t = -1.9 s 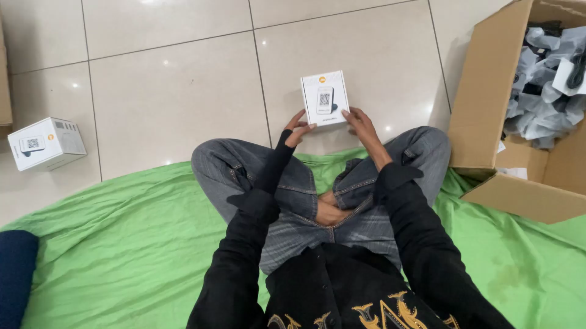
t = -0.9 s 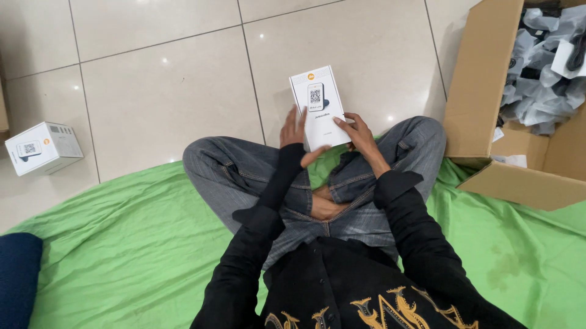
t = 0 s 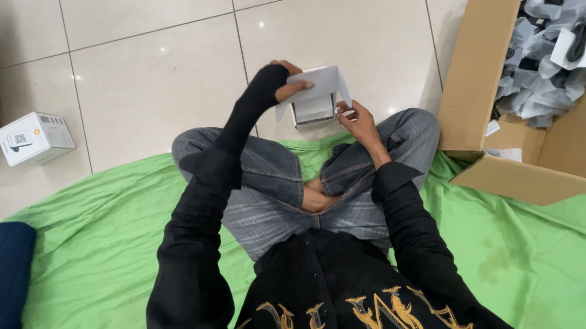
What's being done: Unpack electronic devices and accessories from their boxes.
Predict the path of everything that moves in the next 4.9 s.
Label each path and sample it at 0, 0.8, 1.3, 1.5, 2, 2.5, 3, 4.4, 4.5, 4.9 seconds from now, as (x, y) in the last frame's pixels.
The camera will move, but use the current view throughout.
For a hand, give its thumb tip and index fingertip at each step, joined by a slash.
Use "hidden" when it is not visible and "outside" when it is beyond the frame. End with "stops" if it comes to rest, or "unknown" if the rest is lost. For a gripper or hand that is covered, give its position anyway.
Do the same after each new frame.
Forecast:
white product box with QR picture: (313, 99) (310, 98) (308, 101) (306, 102) (314, 105) (326, 119) stops
white cardboard insert: (313, 109) (313, 109) (312, 100) (309, 103) (327, 106) (385, 85) (418, 89) stops
coiled black cable: hidden hidden hidden hidden hidden hidden hidden (407, 59) (364, 70) (336, 102)
plastic-wrapped power adapter: hidden hidden hidden hidden hidden hidden hidden (429, 80) (404, 87) (368, 94)
left hand: (312, 85)/(301, 78) (310, 111)/(304, 81) (311, 119)/(304, 75) (302, 110)/(267, 76) (290, 98)/(279, 78) (288, 105)/(263, 77) (328, 88)/(309, 50) (399, 77)/(401, 57) (362, 85)/(359, 70) (327, 111)/(332, 88)
right hand: (338, 116)/(337, 104) (330, 115)/(338, 84) (328, 115)/(318, 84) (327, 107)/(317, 87) (338, 97)/(337, 94) (403, 77)/(405, 65) (537, 80)/(545, 68) (431, 77)/(419, 71) (402, 84)/(399, 77) (375, 91)/(368, 87)

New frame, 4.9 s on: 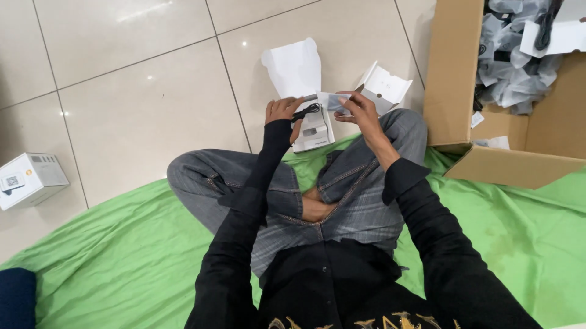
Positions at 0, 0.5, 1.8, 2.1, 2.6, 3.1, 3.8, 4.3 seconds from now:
white cardboard insert: (384, 89) (384, 89) (384, 89) (384, 89) (384, 89) (367, 74) (307, 105) (305, 108)
plastic-wrapped power adapter: (336, 102) (314, 114) (307, 115) (308, 114) (306, 117) (306, 115) hidden hidden
left hand: (299, 121)/(302, 98) (317, 129)/(309, 97) (305, 133)/(301, 92) (305, 129)/(301, 93) (306, 129)/(299, 92) (294, 111)/(280, 72) (292, 125)/(284, 87) (298, 129)/(267, 87)
right hand: (343, 99)/(337, 95) (322, 119)/(324, 101) (315, 124)/(313, 108) (313, 124)/(308, 103) (390, 103)/(408, 66) (384, 87)/(396, 51) (331, 114)/(318, 79) (327, 119)/(320, 76)

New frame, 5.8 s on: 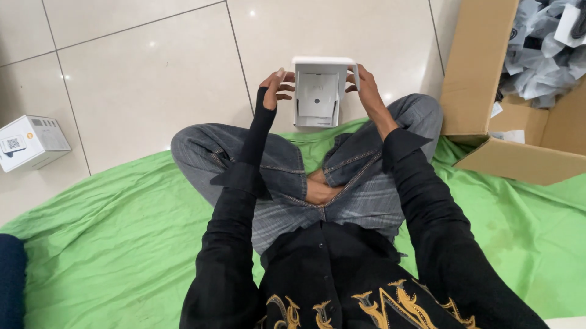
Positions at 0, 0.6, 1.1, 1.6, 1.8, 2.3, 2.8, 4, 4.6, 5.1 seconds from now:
white product box with QR picture: (320, 94) (317, 96) (317, 100) (316, 95) (317, 94) (314, 89) (315, 89) (312, 79) (248, 81) (45, 149)
left hand: (280, 70)/(291, 73) (292, 73)/(294, 73) (287, 87)/(288, 85) (296, 94)/(288, 81) (293, 96)/(287, 86) (305, 110)/(286, 83) (308, 119)/(296, 105) (301, 115)/(295, 75) (254, 106)/(236, 78) (132, 151)/(105, 138)
right hand: (349, 69)/(339, 62) (345, 72)/(337, 70) (349, 90)/(351, 77) (341, 87)/(341, 75) (341, 92)/(342, 78) (327, 105)/(339, 74) (330, 116)/(342, 95) (330, 109)/(326, 74) (255, 90)/(265, 65) (119, 158)/(122, 138)

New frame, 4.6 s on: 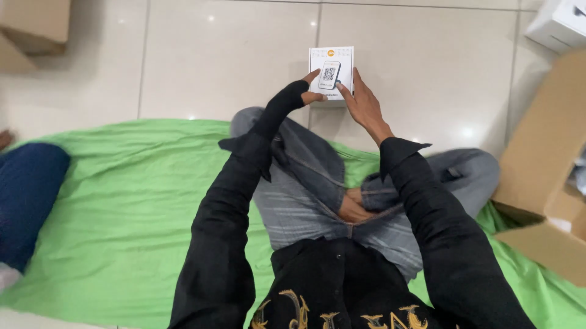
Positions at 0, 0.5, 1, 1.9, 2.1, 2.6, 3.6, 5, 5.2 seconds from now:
white product box with QR picture: (331, 75) (128, 67) stops
white product box with QR picture: (559, 24) (559, 24) (559, 24) outside (549, 32) (420, 92) (384, 100) (386, 106) (383, 109)
left hand: (324, 100)/(316, 68) (203, 100)/(183, 80) (372, 64)/(373, 37) (556, 29)/outside (507, 22)/outside (385, 90)/(378, 93) (364, 118)/(354, 109) (375, 124)/(381, 112) (384, 93)/(386, 84)
right hand: (337, 86)/(354, 66) (203, 101)/(207, 84) (449, 57)/(452, 53) outside outside (451, 98)/(466, 89) (401, 123)/(404, 117) (403, 131)/(408, 117) (402, 131)/(408, 117)

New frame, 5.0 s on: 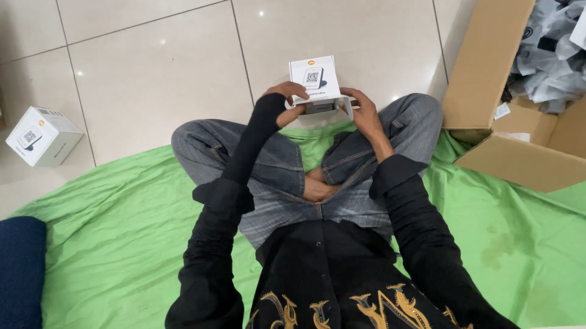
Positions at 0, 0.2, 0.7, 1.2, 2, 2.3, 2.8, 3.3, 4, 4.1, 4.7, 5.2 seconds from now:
white product box with QR picture: (316, 86) (314, 90) (319, 98) stops
white cardboard insert: hidden (313, 88) (313, 88) (310, 86) (390, 79) (393, 91) stops
coiled black cable: hidden hidden hidden hidden hidden hidden hidden hidden (542, 101) (545, 112) outside (322, 106)
plastic-wrapped power adapter: hidden hidden hidden hidden hidden hidden hidden hidden hidden (523, 123) (579, 68) (373, 94)
left hand: (304, 108)/(304, 95) (299, 77)/(300, 68) (287, 48)/(273, 15) (304, 103)/(301, 70) (371, 85)/(388, 71) (414, 89)/(444, 58) (538, 120)/(556, 107) (510, 129)/(519, 117) (500, 121)/(497, 120) (502, 112)/(503, 109) (536, 78)/(555, 57) (312, 112)/(310, 103)
right hand: (339, 104)/(340, 89) (338, 104)/(339, 89) (339, 102)/(341, 80) (320, 100)/(310, 67) (389, 93)/(395, 61) (466, 84)/(484, 58) (554, 107)/(571, 90) (531, 111)/(545, 98) (506, 132)/(520, 112) (513, 126)/(529, 110) (562, 80)/outside (368, 98)/(371, 75)

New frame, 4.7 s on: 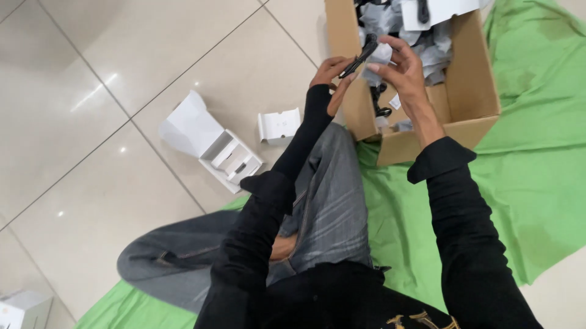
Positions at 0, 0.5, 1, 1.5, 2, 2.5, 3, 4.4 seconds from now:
coiled black cable: (358, 59) (199, 177) (207, 169) (185, 176) (165, 186) (165, 186) (165, 186) hidden
plastic-wrapped power adapter: (380, 55) (258, 135) (246, 147) (246, 155) (226, 169) (229, 165) (230, 160) (231, 153)
left hand: (353, 76)/(355, 57) (215, 175)/(209, 168) (229, 170)/(225, 164) (228, 181)/(213, 158) (230, 181)/(206, 155) (223, 186)/(202, 154) (200, 155)/(208, 138) (231, 166)/(209, 137)
right hand: (373, 69)/(385, 34) (251, 144)/(245, 124) (238, 158)/(234, 141) (239, 166)/(235, 142) (230, 185)/(214, 154) (231, 181)/(217, 161) (235, 170)/(222, 158) (232, 162)/(223, 150)

